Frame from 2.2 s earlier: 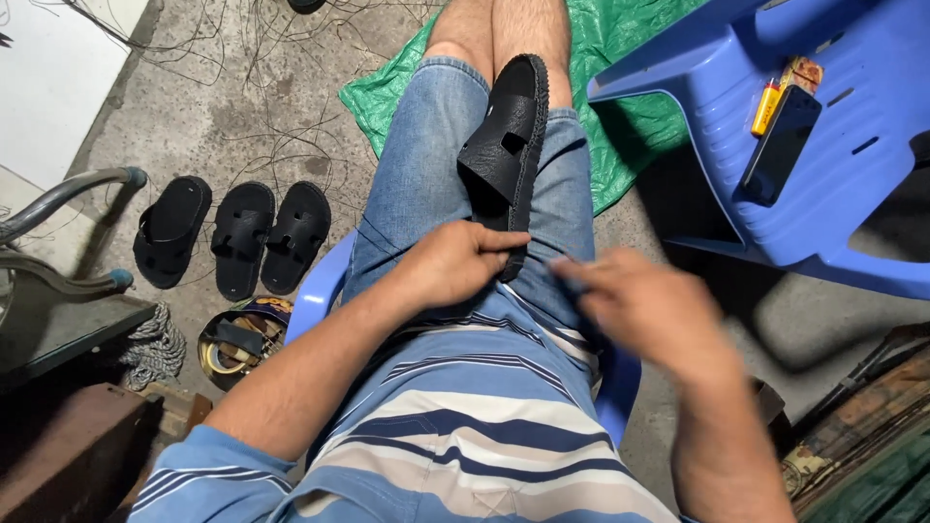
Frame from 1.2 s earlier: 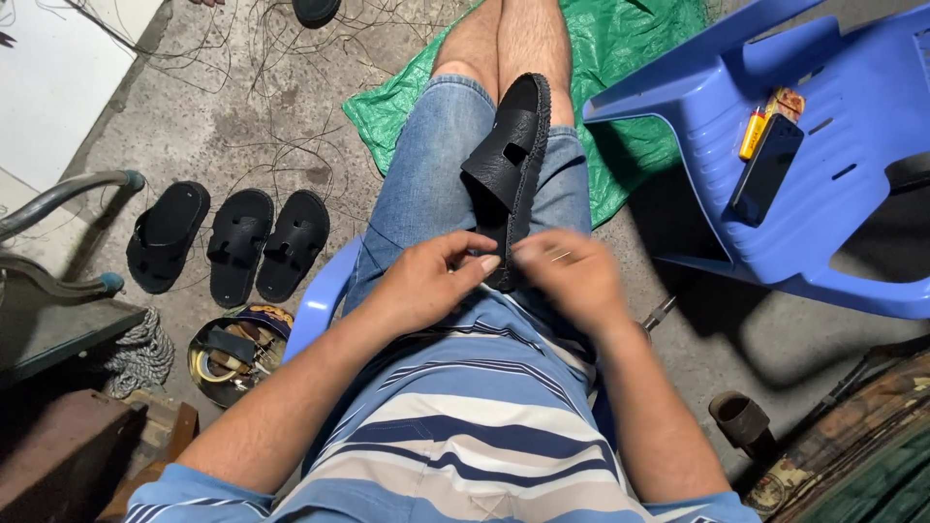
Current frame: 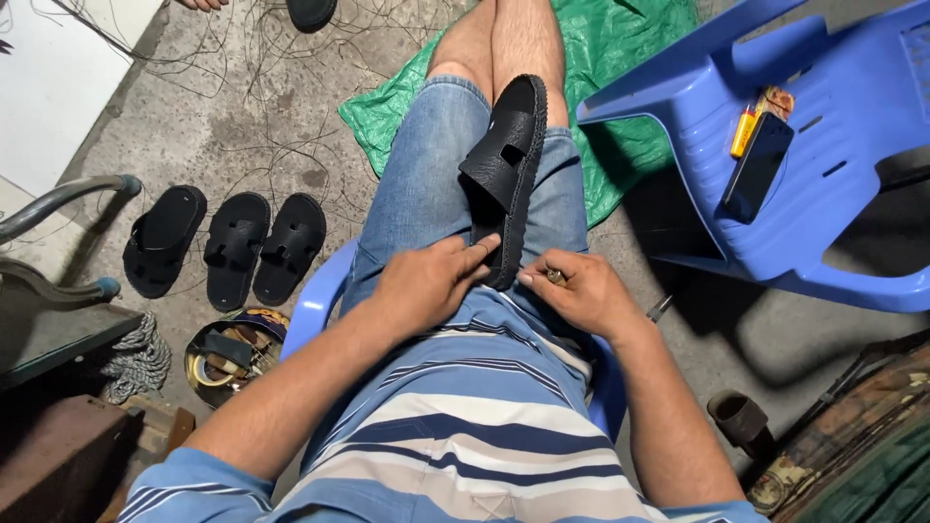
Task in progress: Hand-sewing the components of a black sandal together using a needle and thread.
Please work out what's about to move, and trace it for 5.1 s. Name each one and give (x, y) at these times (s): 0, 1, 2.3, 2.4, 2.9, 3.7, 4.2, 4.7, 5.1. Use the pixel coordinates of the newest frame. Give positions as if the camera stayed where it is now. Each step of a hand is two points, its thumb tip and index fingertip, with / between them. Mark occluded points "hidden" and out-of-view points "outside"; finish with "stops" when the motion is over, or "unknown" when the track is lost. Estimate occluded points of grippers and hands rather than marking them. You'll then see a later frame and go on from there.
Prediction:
brass-handled sewing awl: (554, 276) (526, 262) (520, 265) (520, 264) (522, 260) (538, 269) (840, 224) (554, 265) (556, 268)
left hand: (488, 275)/(498, 240) (491, 279)/(497, 213) (476, 300)/(469, 296) (497, 286)/(496, 284) (499, 272)/(520, 240) (466, 282)/(475, 228) (464, 264)/(470, 249) (455, 243)/(476, 247) (490, 267)/(499, 235)
right hand: (526, 278)/(528, 274) (544, 273)/(518, 259) (529, 285)/(511, 264) (527, 282)/(510, 264) (534, 285)/(516, 261) (508, 273)/(495, 260) (814, 194)/(813, 186) (528, 266)/(522, 259) (528, 274)/(527, 266)

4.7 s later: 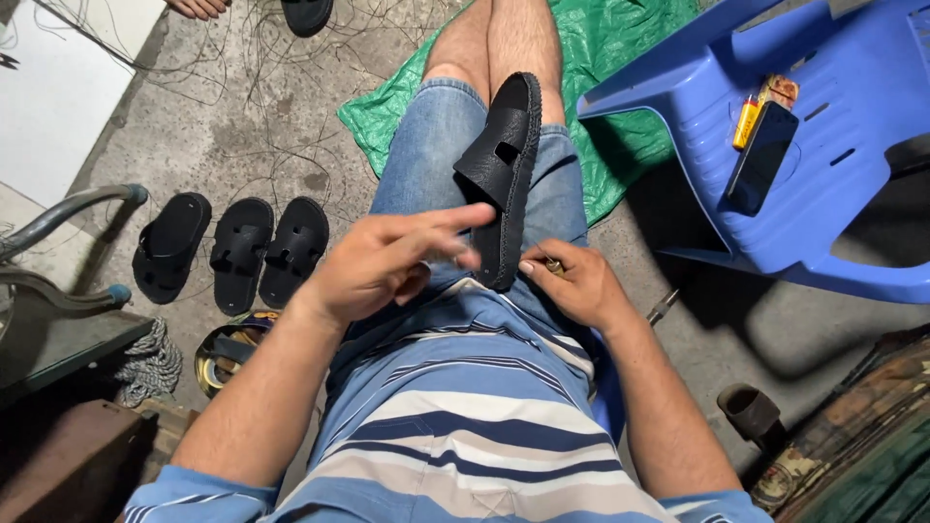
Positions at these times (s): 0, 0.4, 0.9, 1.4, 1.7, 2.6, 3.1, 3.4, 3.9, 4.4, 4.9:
brass-handled sewing awl: (552, 267) (554, 271) (613, 225) (523, 260) (525, 258) (515, 259) hidden hidden hidden (579, 257) (753, 200)
black sewing thread: hidden hidden (558, 245) (384, 220) (384, 219) hidden hidden hidden hidden (539, 253) hidden
left hand: (448, 251)/(470, 254) (487, 271)/(496, 239) (176, 193)/(172, 195) (490, 277)/(494, 218) (500, 278)/(502, 214) (497, 272)/(499, 218) (469, 294)/(467, 289) (500, 262)/(512, 252) (503, 252)/(531, 214) (485, 282)/(493, 213) (465, 255)/(470, 239)
right hand: (525, 269)/(520, 262) (525, 278)/(525, 269) (613, 240)/(595, 212) (540, 272)/(516, 255) (545, 268)/(515, 252) (526, 275)/(514, 259) (529, 276)/(514, 261) (524, 274)/(513, 257) (602, 284)/(572, 253) (553, 255)/(542, 262) (788, 148)/(771, 159)

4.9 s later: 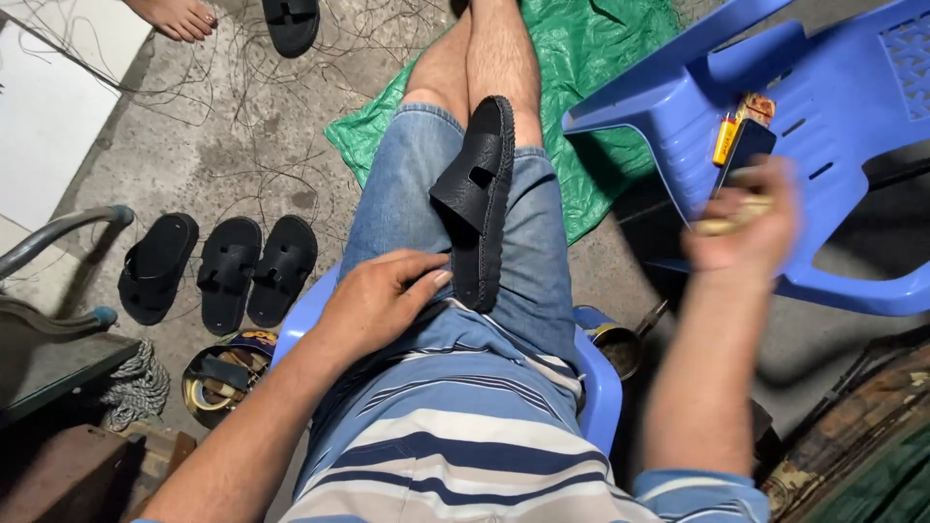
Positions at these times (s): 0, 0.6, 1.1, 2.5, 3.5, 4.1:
brass-handled sewing awl: (729, 218) (538, 272) (538, 289) hidden (500, 280) hidden
left hand: (443, 279)/(449, 263) (440, 298)/(453, 273) (487, 306)/(493, 260) (493, 291)/(492, 237) (468, 311)/(467, 311) (476, 283)/(503, 256)
right hand: (761, 167)/(744, 179) (513, 276)/(507, 269) (512, 301)/(513, 293) (511, 288)/(498, 273) (514, 300)/(496, 280) (528, 310)/(499, 280)

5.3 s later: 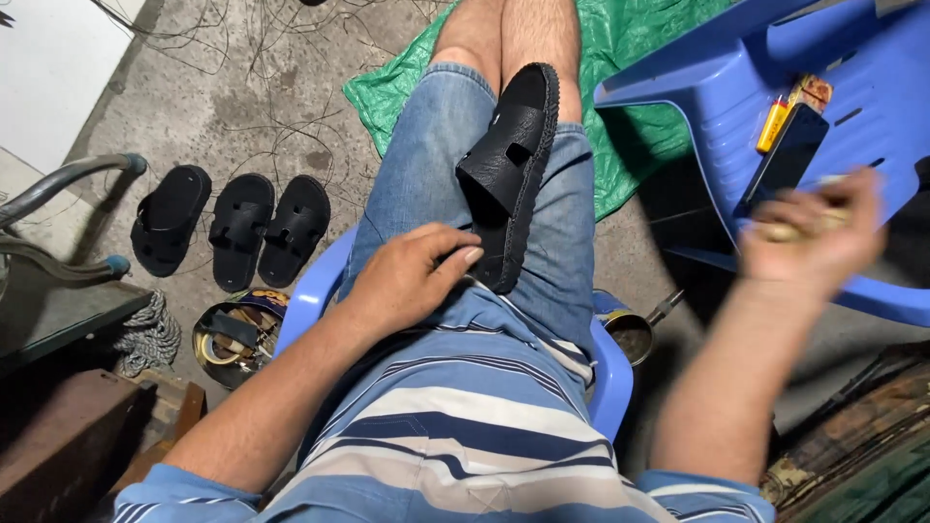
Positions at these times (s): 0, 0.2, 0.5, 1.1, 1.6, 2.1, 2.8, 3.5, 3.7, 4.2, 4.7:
brass-handled sewing awl: (799, 225) (698, 234) (558, 259) (564, 273) (540, 256) (529, 259) (522, 258) stops
black sewing thread: (372, 232) (533, 249) (531, 255) (527, 268) (414, 232) (389, 215) hidden hidden (388, 226) (387, 229) (497, 255)
left hand: (475, 256)/(480, 244) (474, 273)/(482, 257) (475, 296)/(490, 302) (491, 273)/(499, 241) (219, 161)/(207, 153) (505, 275)/(513, 222) (511, 273)/(520, 224) (485, 287)/(484, 268) (489, 283)/(484, 278) (492, 280)/(493, 272) (487, 257)/(506, 243)
right hand: (847, 176)/(832, 186) (671, 217)/(687, 191) (532, 255)/(531, 249) (534, 274)/(536, 267) (565, 274)/(534, 249) (549, 272)/(524, 253) (534, 272)/(519, 250) (534, 288)/(513, 262) (537, 281)/(513, 258) (536, 281)/(518, 259) (531, 276)/(518, 255)

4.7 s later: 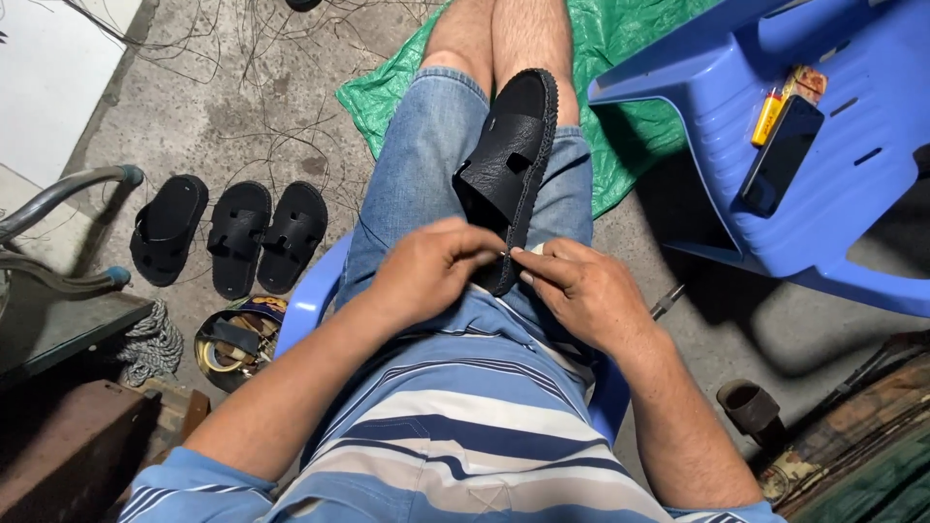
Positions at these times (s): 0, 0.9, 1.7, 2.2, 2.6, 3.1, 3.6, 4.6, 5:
black slide sandal: (509, 176) (501, 177) (505, 176) (503, 182) (503, 175) (526, 159) (413, 36) (615, 60) (643, 101)
brass-handled sewing awl: (514, 256) (576, 262) (662, 234) (564, 257) (557, 267) (768, 280) (586, 81) (689, 269) (789, 265)
black sewing thread: (491, 256) (523, 255) (494, 257) hidden hidden hidden hidden hidden hidden
left hand: (481, 258)/(500, 243) (477, 275)/(487, 231) (470, 271)/(480, 255) (483, 282)/(490, 236) (506, 243)/(497, 223) (492, 265)/(508, 252) (332, 122)/(371, 78) (404, 182)/(344, 50) (385, 254)/(403, 262)
right hand: (526, 275)/(513, 254) (549, 259)/(543, 259) (635, 221)/(641, 197) (533, 258)/(527, 246) (526, 272)/(523, 259) (732, 241)/(773, 190) (543, 73)/(547, 83) (701, 213)/(707, 193) (761, 224)/(751, 233)

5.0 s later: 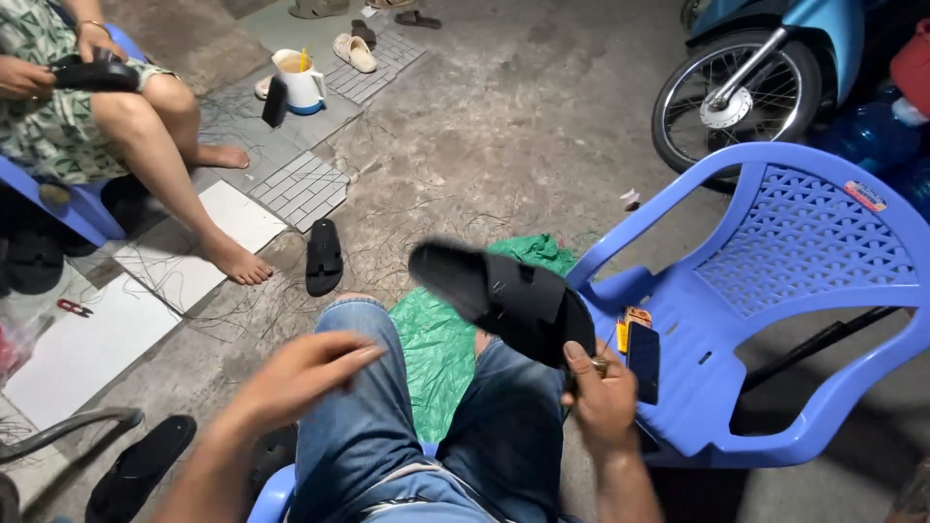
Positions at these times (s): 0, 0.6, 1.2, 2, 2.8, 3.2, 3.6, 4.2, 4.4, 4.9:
black slide sandal: (506, 301) (451, 388) (451, 382) (453, 377) (453, 373) (455, 379) (455, 370) (453, 375) stops
brass-handled sewing awl: (596, 368) (467, 319) (482, 311) (471, 439) (463, 437) (464, 438) (495, 435) (537, 430) (504, 446) (471, 453)
left hand: (373, 354)/(381, 371) (376, 431)/(382, 402) (452, 465)/(440, 413) (452, 463)/(448, 409) (455, 462)/(451, 412) (444, 454)/(447, 449) (457, 430)/(467, 431) (452, 437)/(474, 417) (437, 430)/(457, 415) (425, 459)/(432, 428)
right hand: (571, 346)/(573, 355) (461, 327)/(464, 320) (458, 311)/(474, 290) (485, 449)/(462, 435) (473, 452)/(461, 437) (480, 455)/(466, 441) (479, 451)/(465, 437) (526, 462)/(500, 432) (482, 451)/(474, 433) (450, 452)/(442, 444)

